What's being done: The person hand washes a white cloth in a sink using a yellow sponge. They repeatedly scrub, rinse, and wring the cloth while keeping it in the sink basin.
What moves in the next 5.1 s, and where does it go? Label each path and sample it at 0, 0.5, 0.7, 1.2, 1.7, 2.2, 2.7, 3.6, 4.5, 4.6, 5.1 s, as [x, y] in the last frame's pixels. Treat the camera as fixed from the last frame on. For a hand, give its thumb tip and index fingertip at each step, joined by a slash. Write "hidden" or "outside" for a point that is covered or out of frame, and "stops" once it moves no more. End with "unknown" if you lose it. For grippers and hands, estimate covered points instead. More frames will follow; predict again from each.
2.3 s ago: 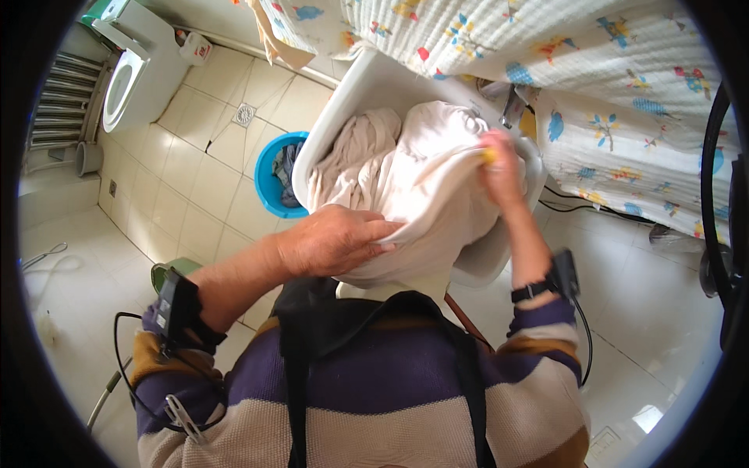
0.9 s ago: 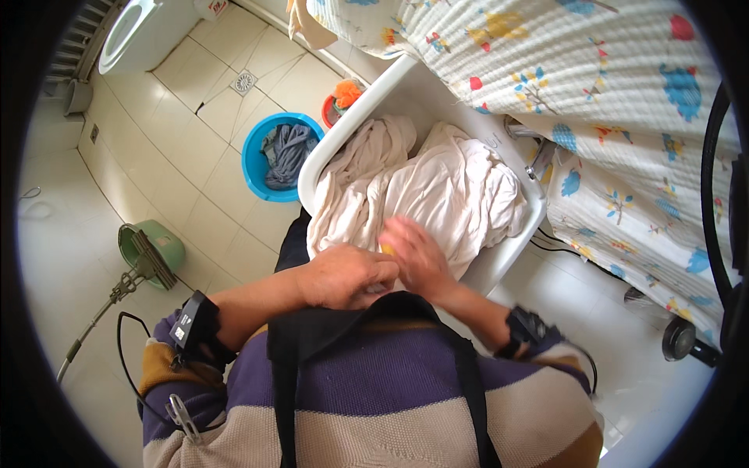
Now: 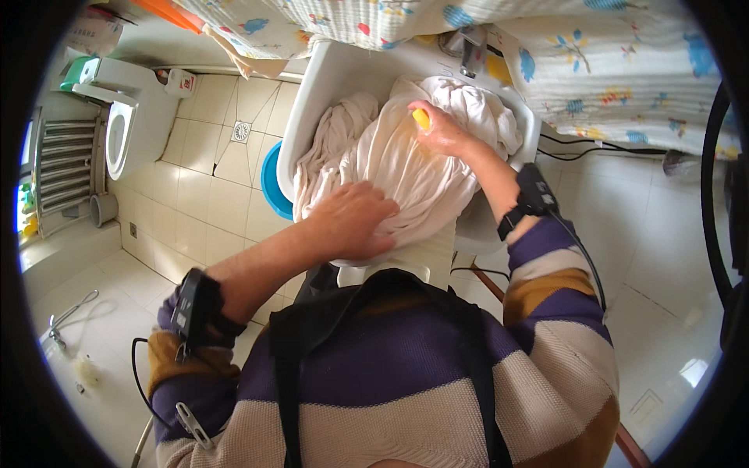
white cloth: [404, 164] [406, 159] [392, 162] [399, 150] [401, 155] [401, 161] [429, 143] [402, 149] [394, 156] [400, 146] [386, 147]
yellow soap bar: [421, 118] [532, 151] [403, 136] [351, 163] [364, 207] [467, 143] [474, 220] [345, 194] [378, 141] [350, 202] [438, 125]
left hand: [389, 234]/[388, 213] [358, 150]/[388, 157] [320, 149]/[367, 161] [317, 155]/[365, 160] [346, 182]/[359, 159] [339, 177]/[347, 153] [363, 167]/[387, 165] [306, 167]/[366, 180] [308, 159]/[372, 173] [310, 160]/[373, 174] [387, 213]/[388, 180]
right hand: [419, 132]/[411, 107] [519, 125]/[525, 114] [399, 148]/[410, 124] [356, 167]/[352, 149] [375, 183]/[377, 161] [458, 141]/[463, 115] [475, 211]/[470, 188] [363, 161]/[370, 141] [378, 149]/[382, 128] [358, 184]/[358, 159] [424, 117]/[427, 93]

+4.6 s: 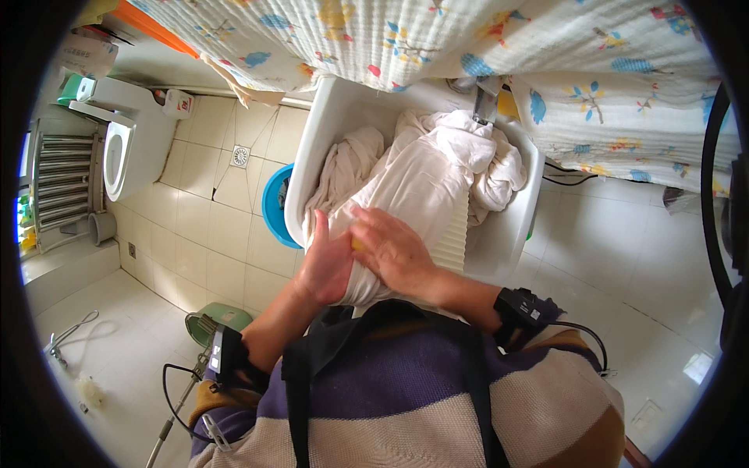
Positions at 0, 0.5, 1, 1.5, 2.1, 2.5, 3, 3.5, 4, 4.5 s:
white cloth: [410, 190] [395, 189] [410, 137] [388, 181] [470, 217] [462, 220] [416, 222] [405, 193] [397, 208] [435, 186]
yellow soap bar: [359, 243] [445, 164] [485, 221] [423, 234] [508, 265] [525, 232] [389, 199] [380, 219] [371, 161] [466, 203]
left hand: [321, 207]/[382, 216] [398, 257]/[397, 221] [369, 188]/[351, 163] [323, 249]/[344, 156] [378, 229]/[392, 190] [428, 214]/[421, 240] [380, 306]/[377, 275] [374, 299]/[379, 265] [376, 298]/[375, 262] [392, 225]/[412, 191]
right hand: [367, 225]/[367, 200] [432, 156]/[434, 131] [485, 201]/[480, 188] [425, 208]/[407, 193] [542, 195]/[529, 167] [525, 181]/[516, 172] [388, 206]/[388, 183] [390, 208]/[378, 189] [372, 175]/[363, 158] [439, 203]/[413, 191]

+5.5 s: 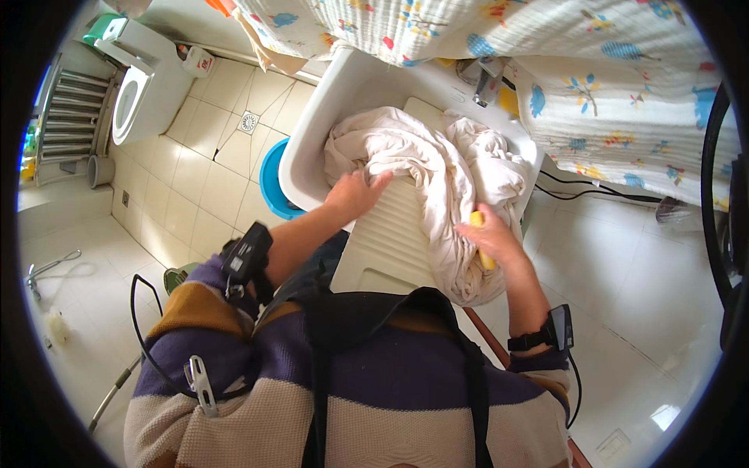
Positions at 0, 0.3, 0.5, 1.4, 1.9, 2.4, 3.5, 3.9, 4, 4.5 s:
white cloth: [442, 175] [435, 190] [437, 192] [442, 198] [424, 194] [399, 181] [389, 171] [395, 166] [397, 169] [383, 182]
yellow soap bar: [482, 240] [474, 266] [435, 268] [489, 236] [469, 211] [465, 222] [354, 181] [363, 183] [369, 174] [444, 163]
left hand: [392, 170]/[374, 179] [410, 163]/[418, 186] [411, 152]/[429, 168] [416, 239]/[416, 224] [398, 181]/[400, 168] [347, 179]/[341, 161] [337, 225]/[326, 176] [340, 217]/[343, 178] [341, 216]/[346, 178] [329, 173]/[342, 153]
right hand: [460, 223]/[466, 214] [444, 260]/[434, 248] [428, 286]/[423, 274] [486, 195]/[479, 189] [455, 179]/[458, 172] [468, 201]/[467, 201] [355, 172]/[353, 148] [362, 167]/[366, 148] [368, 171]/[368, 149] [437, 134]/[436, 120]

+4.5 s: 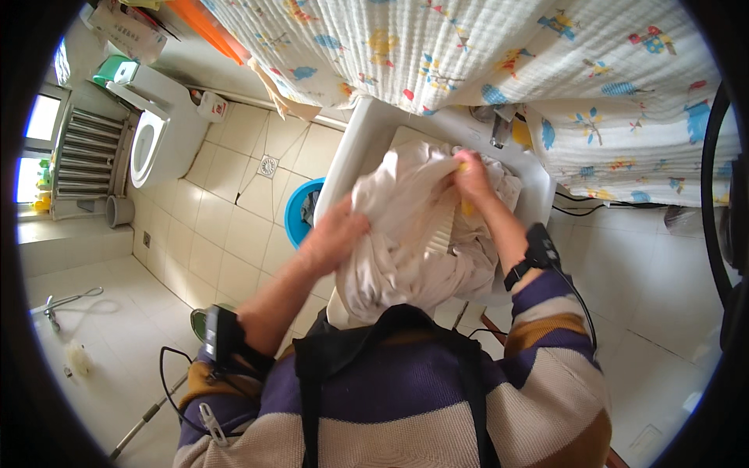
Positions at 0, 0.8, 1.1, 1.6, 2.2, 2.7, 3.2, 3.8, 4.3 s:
white cloth: [412, 225] [419, 221] [418, 201] [421, 194] [415, 218] [426, 215] [394, 211] [382, 219] [409, 213]
yellow soap bar: [466, 199] [423, 213] [404, 220] [406, 219] [430, 180] [443, 199] [430, 205] [407, 181] [435, 184]
left hand: [365, 223]/[373, 202] [389, 264]/[371, 253] [375, 245]/[365, 240] [376, 249]/[370, 238] [382, 273]/[391, 229] [399, 298]/[425, 272] [416, 287]/[430, 262] [422, 278]/[436, 250] [408, 282]/[423, 252]
right hand: [456, 172]/[454, 158] [402, 172]/[409, 159] [396, 214]/[399, 192] [402, 214]/[403, 196] [418, 150]/[420, 145] [438, 197]/[443, 175] [422, 196]/[417, 176] [406, 189]/[394, 165] [435, 190]/[431, 174]

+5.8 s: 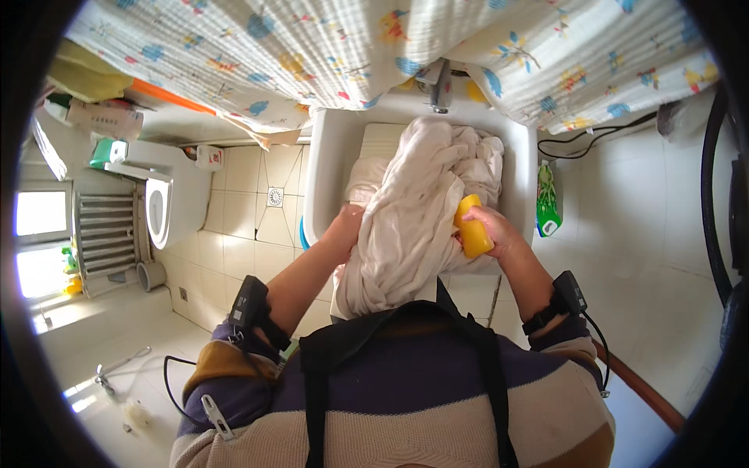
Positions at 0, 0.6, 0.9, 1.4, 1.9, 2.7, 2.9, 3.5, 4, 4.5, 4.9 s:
white cloth: [412, 211] [406, 225] [412, 209] [407, 211] [414, 219] [416, 202] [407, 209] [423, 212] [413, 204] [414, 206] [405, 189]
yellow soap bar: [473, 227] [404, 199] [387, 190] [412, 170] [405, 182] [403, 201] [419, 141] [508, 184] [433, 179] [448, 170] [451, 233]
left hand: [377, 195]/[379, 195] [387, 257]/[358, 214] [391, 255]/[363, 212] [390, 252]/[367, 207] [390, 250]/[366, 207] [388, 251]/[365, 209] [383, 247]/[362, 205] [394, 177]/[407, 176] [390, 228]/[388, 208] [387, 214]/[371, 189] [382, 167]/[399, 150]
right hand: [463, 212]/[454, 209] [406, 147]/[407, 138] [380, 202]/[375, 184] [407, 209]/[401, 170] [396, 169]/[402, 153] [388, 205]/[383, 176] [406, 149]/[412, 133] [521, 163]/[497, 155] [432, 157]/[423, 155] [434, 163]/[431, 149] [442, 197]/[428, 201]

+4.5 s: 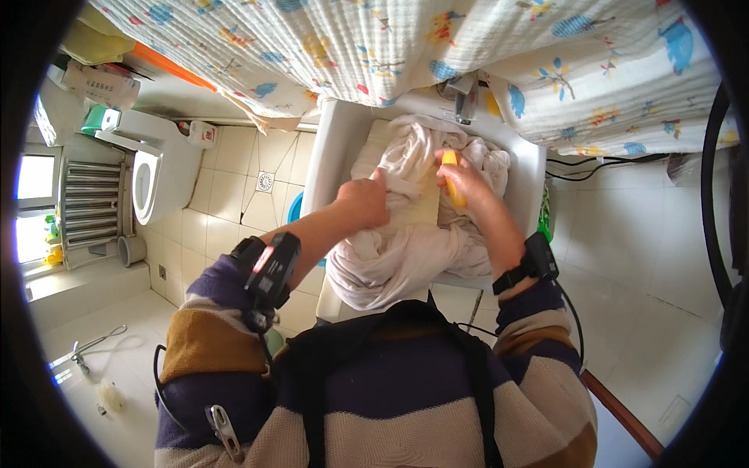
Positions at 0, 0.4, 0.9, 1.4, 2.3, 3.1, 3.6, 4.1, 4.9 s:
white cloth: [415, 211] [415, 196] [429, 196] [429, 214] [415, 207] [418, 203] [404, 209] [401, 213] [426, 178]
yellow soap bar: [453, 178] [451, 243] [467, 195] [398, 201] [393, 174] [494, 176] [454, 158] [414, 142] [487, 284]
left hand: [388, 217]/[373, 188] [404, 175]/[419, 157] [443, 176]/[436, 134] [412, 273]/[373, 246] [398, 247]/[366, 239] [387, 143]/[405, 149] [350, 156]/[368, 174] [359, 181]/[362, 168] [362, 154]/[398, 129]
right hand: [441, 170]/[438, 155] [448, 207]/[432, 208] [482, 180]/[472, 166] [404, 201]/[404, 180] [389, 179]/[392, 161] [481, 154]/[486, 147] [409, 147]/[415, 137] [414, 146]/[417, 133] [482, 268]/[472, 256]

